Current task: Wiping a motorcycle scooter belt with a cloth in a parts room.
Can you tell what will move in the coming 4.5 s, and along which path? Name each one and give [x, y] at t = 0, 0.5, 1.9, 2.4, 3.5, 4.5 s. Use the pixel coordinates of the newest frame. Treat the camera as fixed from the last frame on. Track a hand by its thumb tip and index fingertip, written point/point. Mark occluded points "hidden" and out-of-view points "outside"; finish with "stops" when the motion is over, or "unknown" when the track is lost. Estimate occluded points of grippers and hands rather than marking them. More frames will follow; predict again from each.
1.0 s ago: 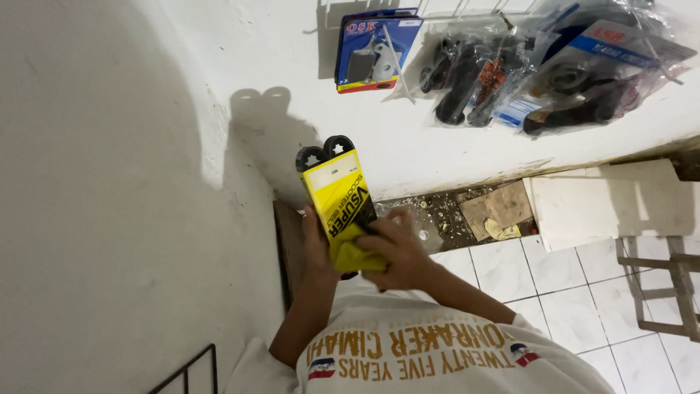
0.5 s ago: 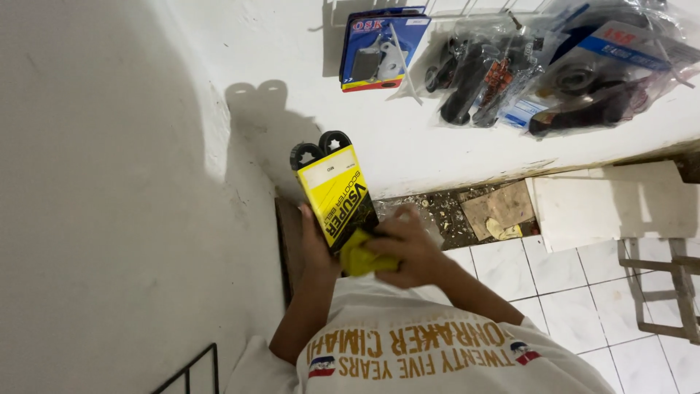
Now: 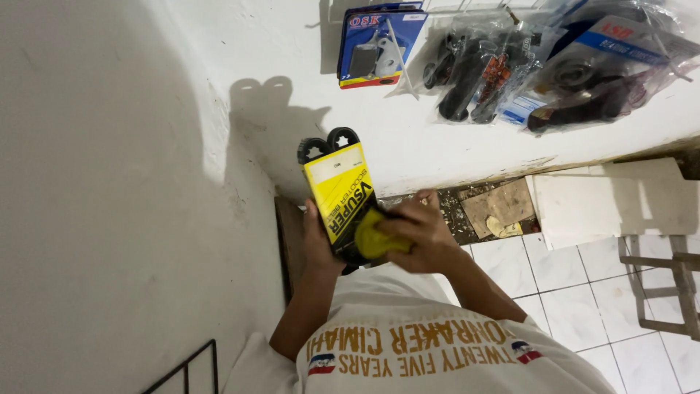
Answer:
scooter belt in yellow and black sleeve: [342, 195] [345, 199] [376, 217] [382, 220] [351, 204] [365, 210]
yellow cloth: [378, 235] [387, 211] [402, 187] [394, 203] [376, 211] [391, 179]
left hand: [306, 201]/[343, 186] [308, 202]/[344, 187] [337, 210]/[372, 200] [340, 215]/[376, 207] [316, 208]/[354, 195] [331, 211]/[364, 199]
right hand: [383, 253]/[376, 234] [393, 237]/[385, 215] [395, 211]/[407, 183] [391, 214]/[396, 188] [380, 233]/[373, 205] [386, 209]/[390, 179]

